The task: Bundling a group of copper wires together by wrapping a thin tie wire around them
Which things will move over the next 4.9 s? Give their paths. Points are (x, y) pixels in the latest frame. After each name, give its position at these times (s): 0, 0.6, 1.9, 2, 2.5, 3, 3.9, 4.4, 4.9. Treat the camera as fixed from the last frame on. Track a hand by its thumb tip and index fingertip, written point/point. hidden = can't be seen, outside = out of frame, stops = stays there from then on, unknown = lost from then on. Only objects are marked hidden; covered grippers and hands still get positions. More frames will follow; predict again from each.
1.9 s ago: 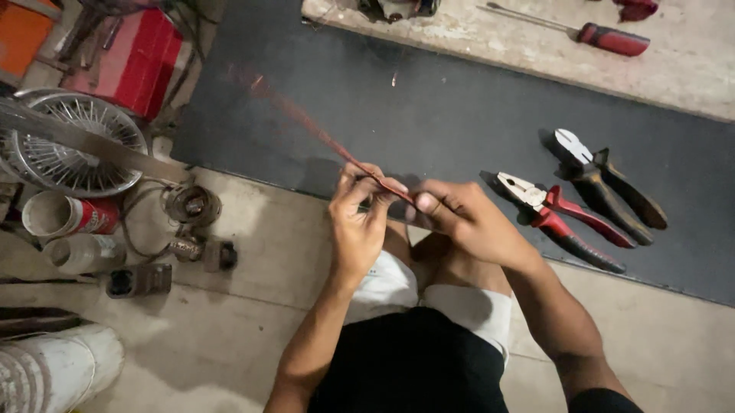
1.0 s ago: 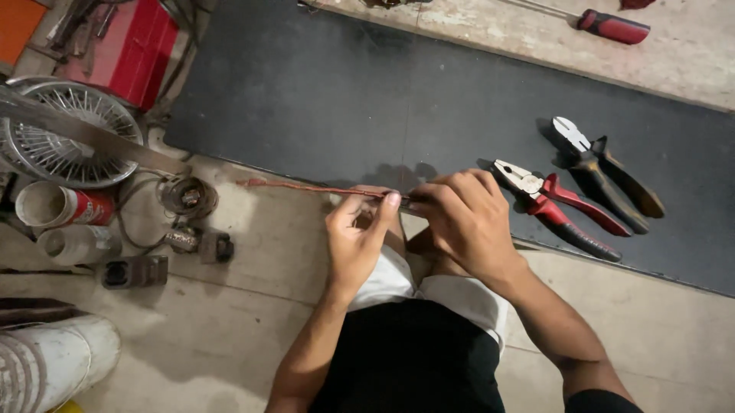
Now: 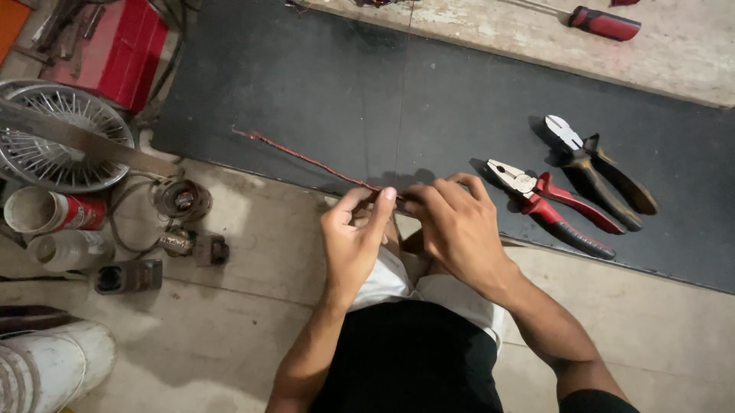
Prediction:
copper wire bundle: (340, 176) (336, 187) (347, 206) (346, 208) (325, 193) (326, 189) (333, 185) (334, 179) (334, 168)
thin copper tie wire: (400, 132) (395, 132) (416, 136) (415, 136) hidden hidden (400, 129) stops
left hand: (391, 197)/(388, 197) (387, 198)/(385, 191) (404, 211)/(408, 202) (405, 212)/(409, 201) (384, 203)/(386, 193) (372, 198)/(374, 189) (376, 195)/(373, 187) (380, 192)/(378, 189) (383, 190)/(374, 178)
right hand: (407, 199)/(409, 193) (403, 199)/(401, 190) (413, 204)/(426, 209) (414, 205)/(428, 211) (408, 200)/(417, 180) (405, 203)/(406, 189) (406, 197)/(405, 187) (412, 195)/(414, 194) (415, 199)/(418, 198)

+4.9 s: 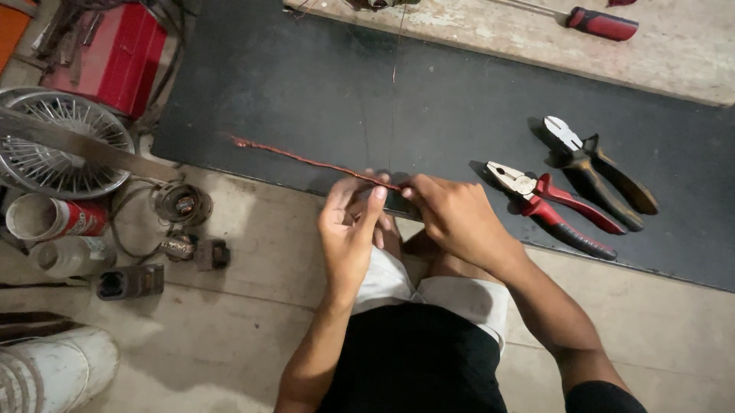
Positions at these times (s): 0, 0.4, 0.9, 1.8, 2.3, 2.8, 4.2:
copper wire bundle: (333, 168) (333, 183) (332, 174) (331, 177) (334, 181) (333, 180) (333, 173)
left hand: (381, 188)/(372, 177) (378, 185)/(371, 180) (379, 184)/(372, 182) (364, 186)/(359, 178) (355, 183)/(356, 182) (357, 187)/(355, 183) (385, 191)/(373, 182)
right hand: (412, 197)/(416, 196) (406, 192)/(406, 181) (403, 190)/(403, 183) (397, 191)/(398, 186) (399, 190)/(400, 187) (397, 194)/(399, 189) (404, 190)/(405, 186)

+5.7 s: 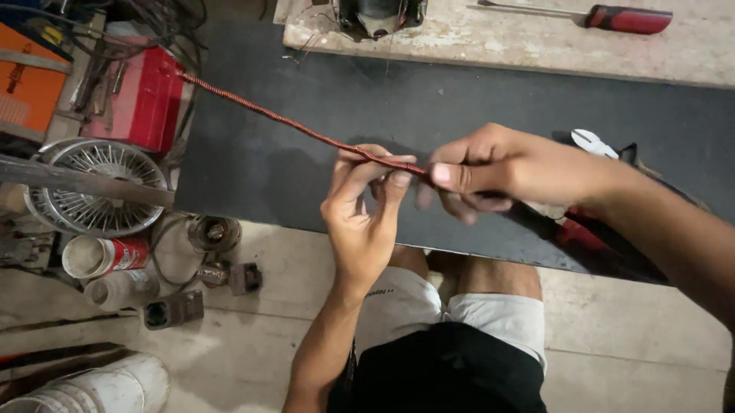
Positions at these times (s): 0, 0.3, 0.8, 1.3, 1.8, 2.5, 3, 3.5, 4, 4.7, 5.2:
copper wire bundle: (322, 138) (317, 186) (327, 201) (330, 189) (326, 143) (321, 144) (327, 148) (327, 153) (317, 189) (321, 161) (329, 132)
thin copper tie wire: (394, 115) (394, 112) (407, 105) (413, 120) (409, 119) (403, 118) (398, 121) (403, 122) (396, 125) (407, 121) (411, 106)
left hand: (410, 176)/(410, 164) (404, 185)/(397, 170) (415, 188)/(410, 173) (411, 202)/(414, 186) (399, 195)/(403, 196) (385, 192)/(389, 192) (385, 198)/(390, 195) (390, 199)/(390, 198) (391, 199)/(395, 178) (416, 179)/(419, 178) (428, 171)/(437, 169)
right hand: (433, 174)/(426, 214) (449, 177)/(431, 165) (461, 180)/(433, 164) (449, 206)/(438, 188) (433, 223)/(423, 208) (417, 221)/(403, 203) (413, 220)/(403, 201) (413, 215)/(401, 203) (415, 209)/(410, 191) (433, 191)/(426, 188) (445, 181)/(453, 221)

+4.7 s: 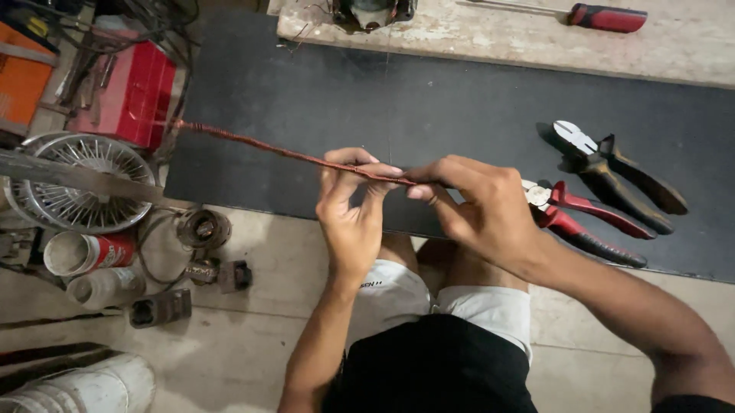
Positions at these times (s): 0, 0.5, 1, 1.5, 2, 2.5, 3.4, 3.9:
copper wire bundle: (308, 158) (314, 130) (308, 153) (311, 107) (302, 124) (307, 106) (362, 132) (377, 98)
thin copper tie wire: (388, 120) (391, 105) (387, 92) (378, 87) (368, 71) (387, 70) (407, 76) (403, 48)
left hand: (399, 175)/(401, 174) (408, 166)/(417, 164) (406, 152)/(408, 149) (402, 144)/(406, 144) (397, 132)/(398, 130) (399, 135)/(395, 132) (409, 156)/(411, 150) (415, 122)/(420, 109)
right hand: (415, 187)/(408, 184) (424, 174)/(433, 214) (419, 163)/(420, 154) (415, 150)/(444, 183) (419, 140)/(412, 135) (404, 143)/(414, 176) (415, 20)/(405, 48) (404, 0)/(400, 21)

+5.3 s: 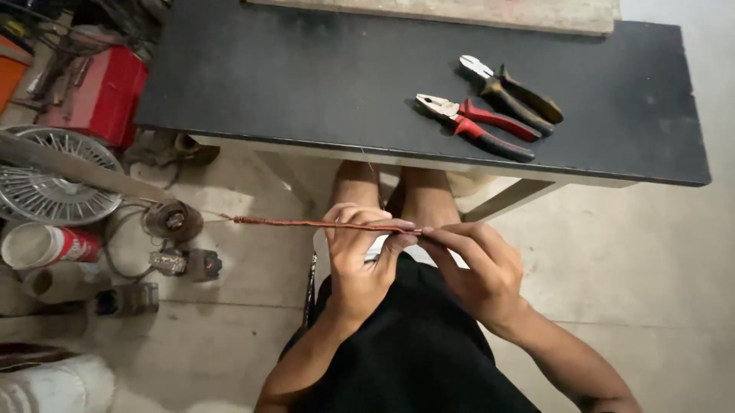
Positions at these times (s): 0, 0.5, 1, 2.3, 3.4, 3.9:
copper wire bundle: (335, 225) (327, 208) (352, 177) (352, 179) (324, 208) (350, 189)
thin copper tie wire: (367, 161) (361, 161) (348, 121) (329, 110) (323, 131) (328, 120)
left hand: (421, 232)/(414, 228) (400, 217)/(408, 221) (398, 219)/(401, 227) (388, 220)/(391, 209) (380, 215)/(386, 204) (384, 217)/(388, 229)
right hand: (425, 240)/(426, 230) (418, 240)/(413, 227) (418, 236)/(414, 265) (404, 225)/(391, 249) (393, 230)/(384, 211) (394, 232)/(399, 257)

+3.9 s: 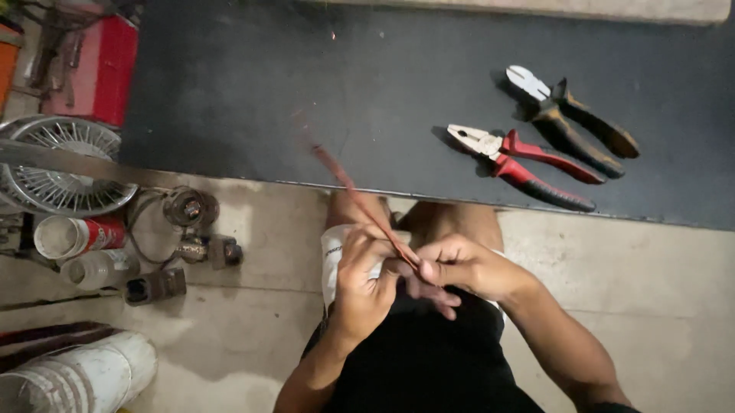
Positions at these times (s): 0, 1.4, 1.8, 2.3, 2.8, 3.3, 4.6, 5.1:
copper wire bundle: (370, 212) (348, 211) (379, 184) (353, 190) (354, 189) (350, 188) (429, 298) outside
thin copper tie wire: (341, 126) (317, 28) (332, 7) (320, 9) (321, 17) (323, 19) hidden hidden
left hand: (411, 255)/(416, 265) (399, 238)/(402, 228) (401, 250)/(404, 247) (397, 237)/(402, 232) (397, 234)/(399, 243) (398, 232)/(407, 244) (435, 302)/(429, 288) outside
right hand: (421, 264)/(425, 289) (414, 251)/(408, 232) (420, 261)/(425, 279) (412, 257)/(393, 224) (416, 250)/(397, 266) (417, 261)/(398, 252) outside unknown

